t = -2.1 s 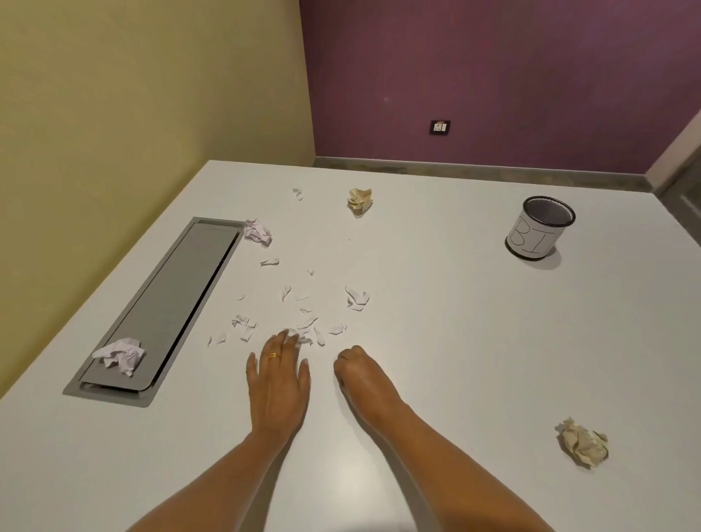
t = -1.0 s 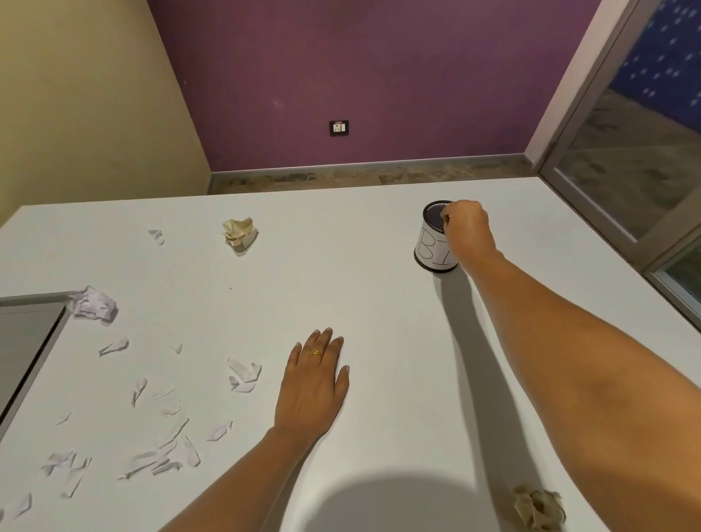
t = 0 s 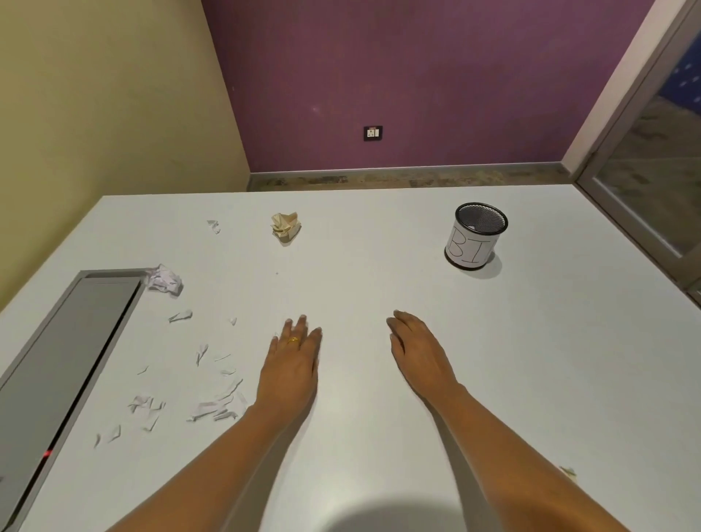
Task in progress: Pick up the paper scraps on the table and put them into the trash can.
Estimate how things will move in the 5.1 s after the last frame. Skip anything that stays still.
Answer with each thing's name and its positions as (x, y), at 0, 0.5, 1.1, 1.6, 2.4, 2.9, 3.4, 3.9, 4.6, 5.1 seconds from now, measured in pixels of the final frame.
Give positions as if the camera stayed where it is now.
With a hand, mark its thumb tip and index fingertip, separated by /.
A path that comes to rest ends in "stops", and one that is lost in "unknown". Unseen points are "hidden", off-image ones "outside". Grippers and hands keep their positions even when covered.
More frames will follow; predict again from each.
cluster of white paper scraps: hidden hidden (336, 333) (399, 283) (486, 212) hidden hidden hidden hidden hidden
bunch of white paper strips: (210, 410) (210, 410) (210, 410) (210, 410) (210, 410) (210, 410) (210, 410) (210, 410) (220, 413) (240, 377)
left hand: (309, 348)/(317, 321) (285, 354)/(295, 336) (322, 333)/(332, 340) (442, 241)/(456, 248) (478, 211)/(483, 209) (409, 301)/(413, 283) (286, 398)/(278, 368) (230, 432)/(184, 398) (215, 409)/(216, 406) (236, 373)/(243, 376)
right hand: (398, 334)/(390, 318) (401, 337)/(394, 318) (402, 337)/(394, 317) (397, 347)/(403, 327) (399, 342)/(403, 327) (405, 342)/(400, 319) (390, 377)/(397, 344) stops

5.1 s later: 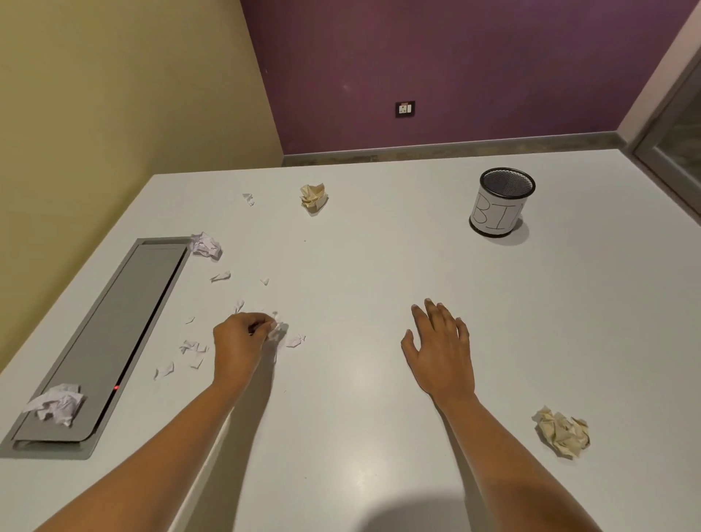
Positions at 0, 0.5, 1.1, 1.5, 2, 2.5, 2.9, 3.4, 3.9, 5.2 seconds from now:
bunch of white paper strips: (271, 326) (432, 220) (515, 174) hidden hidden hidden hidden hidden hidden hidden
few white paper scraps: (287, 338) (287, 338) (287, 338) (287, 338) (287, 338) (287, 338) (287, 338) hidden hidden (500, 174)
left hand: (267, 323)/(273, 326) (426, 221)/(428, 224) (509, 173)/(508, 171) (507, 179)/(502, 166) (414, 255)/(416, 257) (265, 352)/(268, 348) (232, 382)/(230, 367) (233, 380)/(229, 365) (234, 382)/(235, 368) (362, 283)/(355, 267)
right hand: (412, 334)/(418, 308) (409, 337)/(416, 313) (410, 337)/(414, 318) (407, 340)/(415, 317) (411, 332)/(418, 309) (419, 348)/(419, 326) (333, 359)/(328, 326) (273, 373)/(251, 346) (302, 376)/(288, 377) (515, 178)/(503, 174)

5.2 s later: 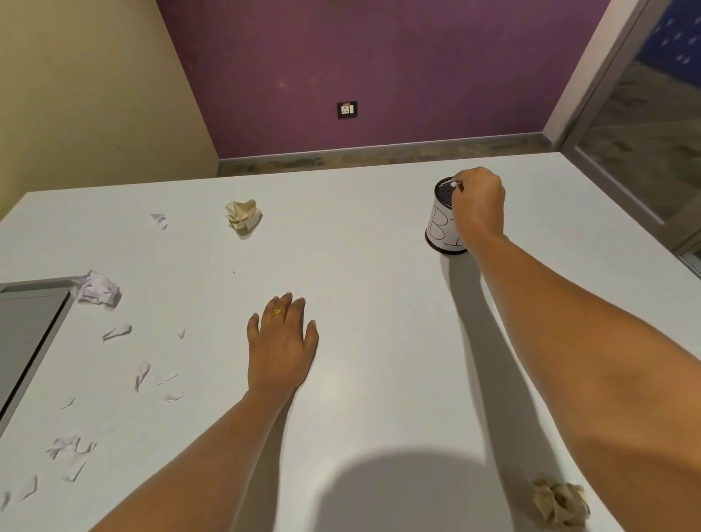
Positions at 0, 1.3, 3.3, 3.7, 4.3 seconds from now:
folded white paper scrap: (117, 331) (117, 331) (443, 189) hidden hidden
left hand: (307, 322)/(298, 301) (248, 323)/(229, 297) (430, 183)/(439, 188) (459, 191)/(461, 182) (377, 254)/(386, 244)
right hand: (474, 189)/(460, 184) (358, 307)/(354, 293) (353, 310)/(350, 304) unknown

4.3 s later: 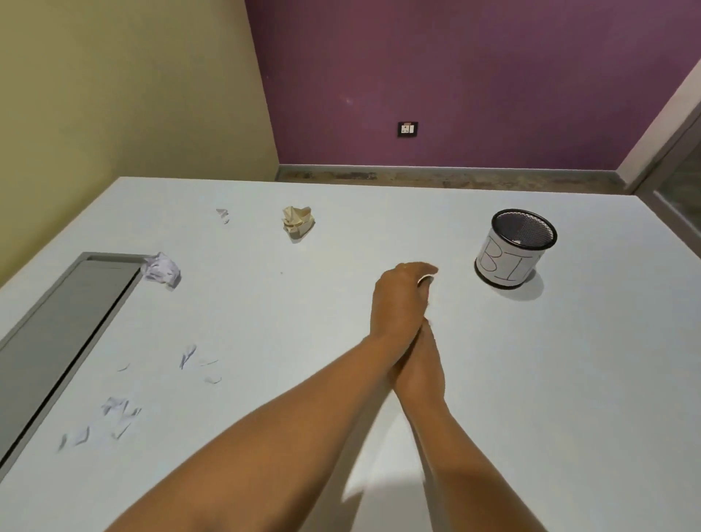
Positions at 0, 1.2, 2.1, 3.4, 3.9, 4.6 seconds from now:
narrow white paper scrap: (187, 354) hidden (308, 332) hidden hidden hidden
thin white paper slivers: (211, 373) hidden (359, 355) hidden hidden hidden
left hand: (424, 277)/(434, 269) (172, 372)/(178, 382) (288, 329)/(301, 327) (470, 219)/(488, 205) (301, 346)/(316, 335) (30, 459)/(47, 437)
right hand: (402, 340)/(405, 315) (212, 393)/(201, 363) (383, 356)/(374, 368) (523, 227)/(514, 219) (399, 329)/(377, 329) (173, 460)/(149, 433)

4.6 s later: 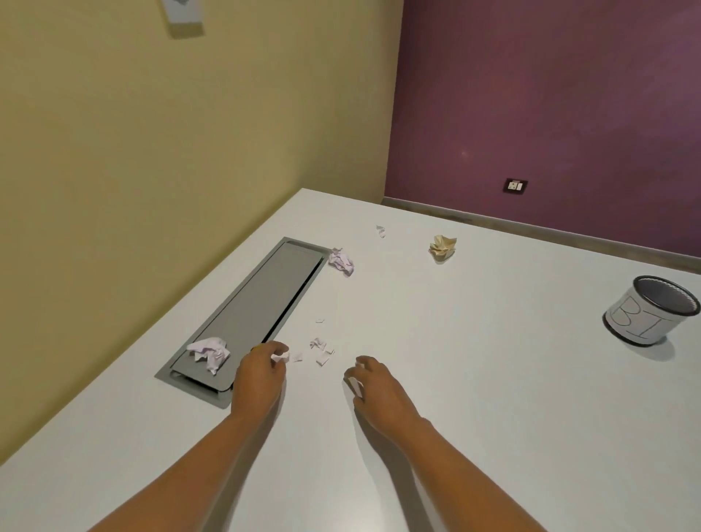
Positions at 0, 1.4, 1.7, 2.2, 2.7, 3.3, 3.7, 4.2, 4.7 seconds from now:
bunch of small white paper bits: (319, 349) (314, 343) (319, 344) (318, 341) (318, 339) (414, 335) (574, 312) (671, 294) hidden
left hand: (278, 360)/(286, 351) (294, 339)/(301, 333) (309, 332)/(308, 341) (315, 340)/(316, 341) (319, 337)/(311, 351) (411, 339)/(407, 350) (579, 306)/(560, 317) (660, 283)/(663, 290) (653, 276)/(674, 281)
right hand: (364, 390)/(347, 368) (377, 368)/(371, 377) (378, 352)/(370, 356) (314, 321)/(310, 315) (364, 350)/(354, 356) (495, 374)/(487, 379) (632, 331)/(614, 323) (698, 299)/(688, 285) (692, 294)/(679, 283)

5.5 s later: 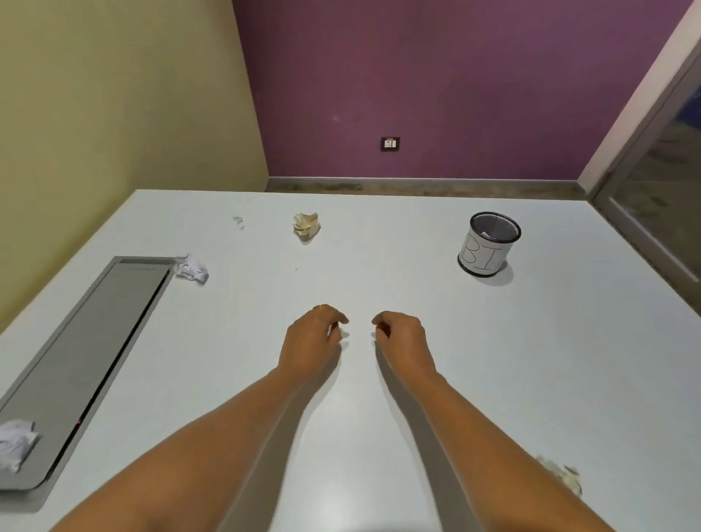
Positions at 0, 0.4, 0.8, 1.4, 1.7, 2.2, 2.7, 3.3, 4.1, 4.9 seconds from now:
left hand: (333, 322)/(344, 318) (164, 365)/(172, 358) (151, 362)/(157, 347) (160, 323)/(160, 305) stops
right hand: (388, 326)/(375, 319) (257, 381)/(251, 380) (205, 376)/(206, 371) (230, 331)/(216, 339) (228, 298)/(213, 297) (200, 347)/(202, 343) (216, 358)/(215, 357) (217, 346)/(213, 351) (221, 348)/(219, 355) (224, 346)/(216, 350)

